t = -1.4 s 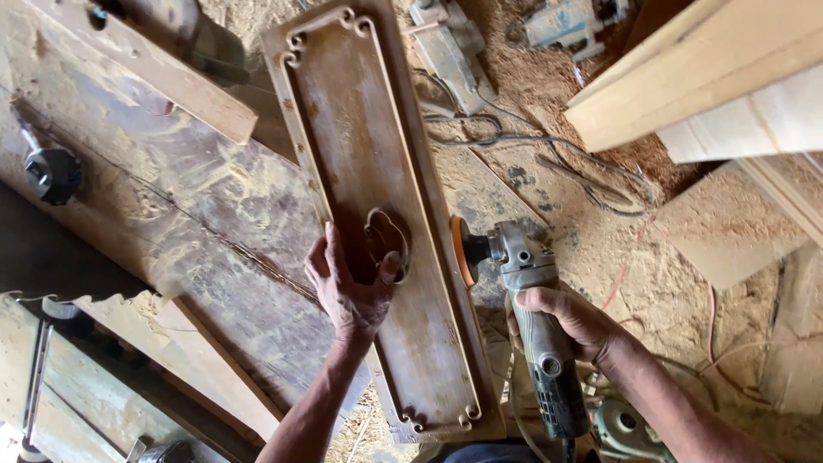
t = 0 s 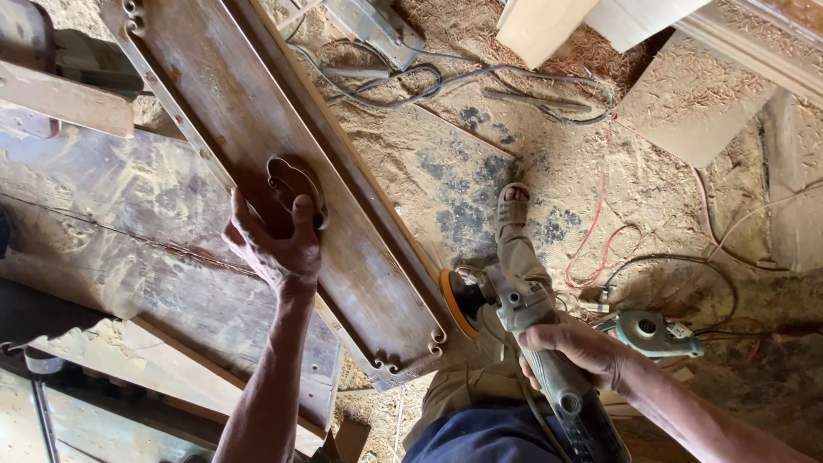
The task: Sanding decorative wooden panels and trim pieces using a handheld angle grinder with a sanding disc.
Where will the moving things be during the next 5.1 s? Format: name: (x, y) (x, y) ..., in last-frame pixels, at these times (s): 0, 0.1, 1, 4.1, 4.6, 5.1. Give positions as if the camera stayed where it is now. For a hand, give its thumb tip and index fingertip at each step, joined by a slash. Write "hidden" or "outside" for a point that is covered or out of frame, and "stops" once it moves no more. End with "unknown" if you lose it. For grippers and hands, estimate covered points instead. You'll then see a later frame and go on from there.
angle grinder with orange sanding disc: (540, 345) (545, 353) (524, 320) hidden hidden hidden
carved wooden panel with handle: (283, 174) (285, 173) (281, 173) (121, 284) (127, 283) (138, 284)
left hand: (303, 199)/(234, 190) (303, 200)/(235, 190) (303, 202)/(234, 190) outside outside (330, 411)/(297, 412)
right hand: (524, 347)/(518, 349) (532, 358)/(524, 357) (506, 325)/(499, 314) unknown

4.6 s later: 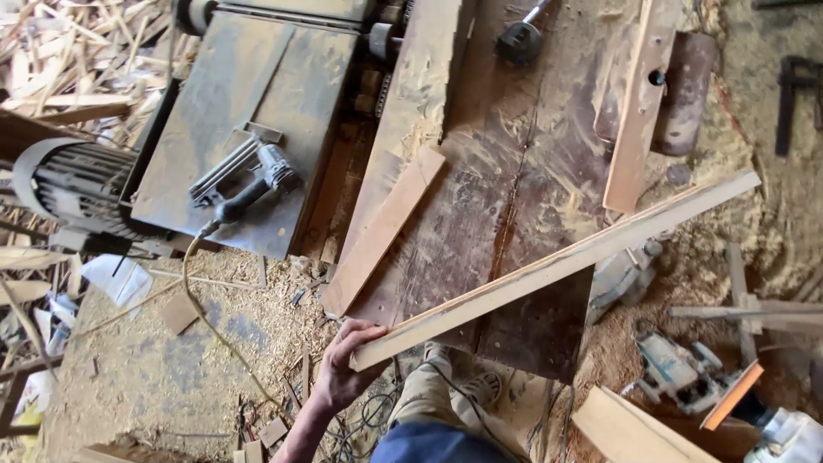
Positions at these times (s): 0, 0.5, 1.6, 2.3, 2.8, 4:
angle grinder with orange sanding disc: hidden hidden (477, 371) (614, 296) (542, 315) (477, 406)
carved wooden panel with handle: (559, 268) (552, 266) (544, 267) (516, 296) (558, 263) (509, 281)
left hand: (388, 362)/(386, 329) (403, 358)/(403, 331) (404, 368)/(410, 335) (409, 364)/(411, 326) (410, 361)/(410, 327) (355, 346)/(360, 317)

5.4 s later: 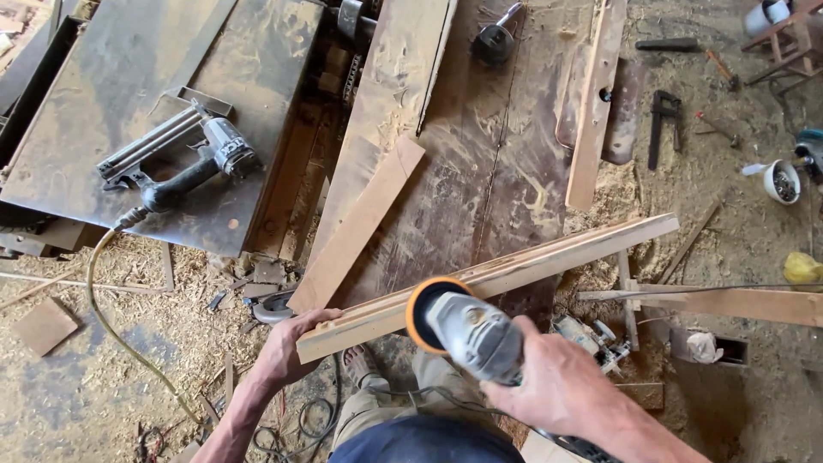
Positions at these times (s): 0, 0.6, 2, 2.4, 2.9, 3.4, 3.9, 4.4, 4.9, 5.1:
angle grinder with orange sanding disc: (481, 342) (614, 306) (516, 295) (488, 303) (435, 321) (383, 342) (350, 384) (473, 357) (637, 305) (669, 323)
carved wooden panel with handle: (495, 279) (493, 279) (531, 265) (518, 268) (504, 274) (492, 277) (497, 277) (498, 278) (500, 276) (500, 269)
left hand: (323, 351)/(339, 315) (327, 349)/(339, 315) (329, 348)/(339, 316) (332, 349)/(340, 317) (331, 349)/(340, 318) (335, 342)/(338, 322) (332, 339)/(338, 322) (333, 346)/(343, 319) (334, 347)/(342, 319) (346, 359)/(341, 310)
right hand: (489, 392)/(505, 349) (600, 342)/(613, 318) (503, 333)/(526, 300) (475, 341)/(500, 304) (428, 363)/(453, 314) (366, 384)/(408, 328) (364, 428)/(395, 370) (473, 407)/(495, 356) (618, 345)/(629, 346) (645, 358)/(655, 348)

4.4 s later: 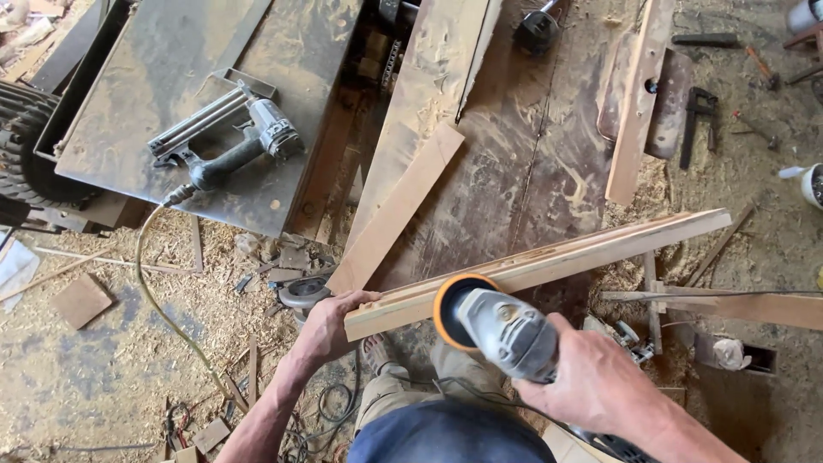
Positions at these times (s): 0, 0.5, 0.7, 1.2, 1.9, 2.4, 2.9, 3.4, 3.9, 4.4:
angle grinder with orange sanding disc: (517, 342) (687, 298) (718, 319) (668, 332) (516, 333) (690, 265) (780, 224) (722, 231) (600, 269) (520, 312)
carved wooden panel with handle: (540, 266) (541, 264) (544, 256) (553, 258) (550, 256) (528, 262) (536, 263) (526, 268) (503, 281) (541, 256)
left hand: (371, 326)/(381, 300) (372, 328)/(381, 300) (387, 338)/(383, 290) (392, 330)/(389, 316) (405, 333)/(387, 321) (394, 336)/(380, 311) (403, 327)/(393, 305) (401, 332)/(390, 310) (397, 339)/(384, 309) (397, 334)/(383, 309)
right hand: (518, 390)/(539, 342) (665, 338)/(675, 340) (691, 353)/(700, 344) (656, 375)/(673, 335) (532, 377)/(547, 336) (677, 300)/(681, 271) (753, 249)/(752, 249) (703, 258)/(701, 258) (603, 308)/(614, 270) (532, 346)/(548, 310)

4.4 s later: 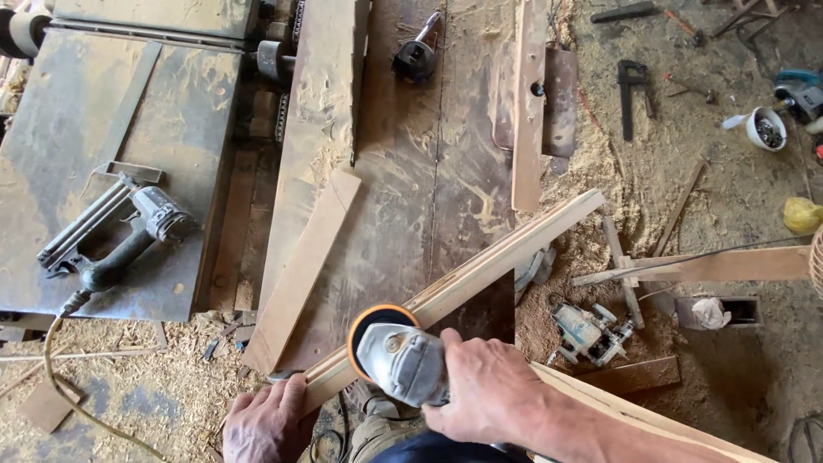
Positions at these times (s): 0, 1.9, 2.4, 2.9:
angle grinder with orange sanding disc: (411, 368) (595, 282) (665, 236) (627, 259)
carved wooden panel with handle: (457, 286) hidden hidden (427, 315)
right hand: (423, 404)/(443, 357) (596, 320)/(599, 290) (647, 262)/(653, 265) (618, 295)/(632, 270)

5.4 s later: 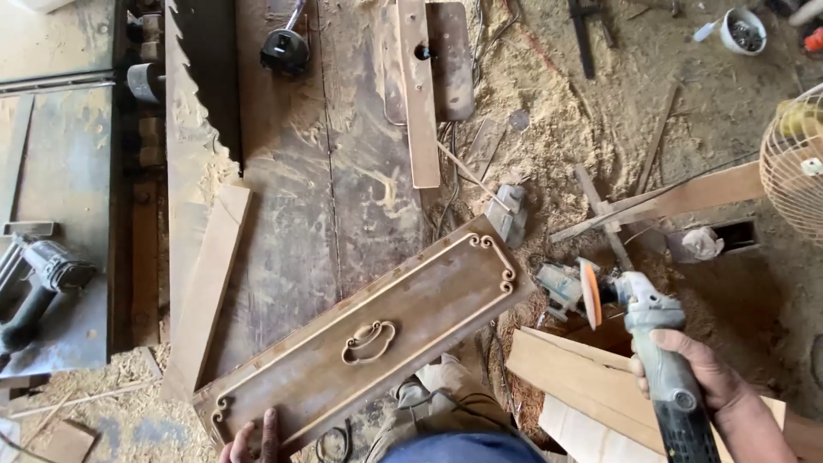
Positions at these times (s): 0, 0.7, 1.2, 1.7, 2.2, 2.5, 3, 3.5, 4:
angle grinder with orange sanding disc: (658, 345) (610, 320) (593, 318) (581, 300) (560, 247) (563, 251) (560, 251) (591, 300) (597, 321)
carved wooden panel with handle: (366, 341) (399, 325) (420, 310) (423, 299) (421, 293) (413, 298) (411, 295) (414, 299) (418, 301)
left hand: (272, 436)/(266, 414) (455, 265)/(425, 248) (449, 260)/(428, 249) stops
right hand: (658, 336)/(632, 344) (598, 308)/(592, 327) (584, 310)/(570, 321) (570, 295)/(559, 307) (542, 241)/(541, 256) (551, 247)/(547, 262) (553, 249)/(542, 261) (585, 298)/(571, 309) (590, 321)/(574, 329)

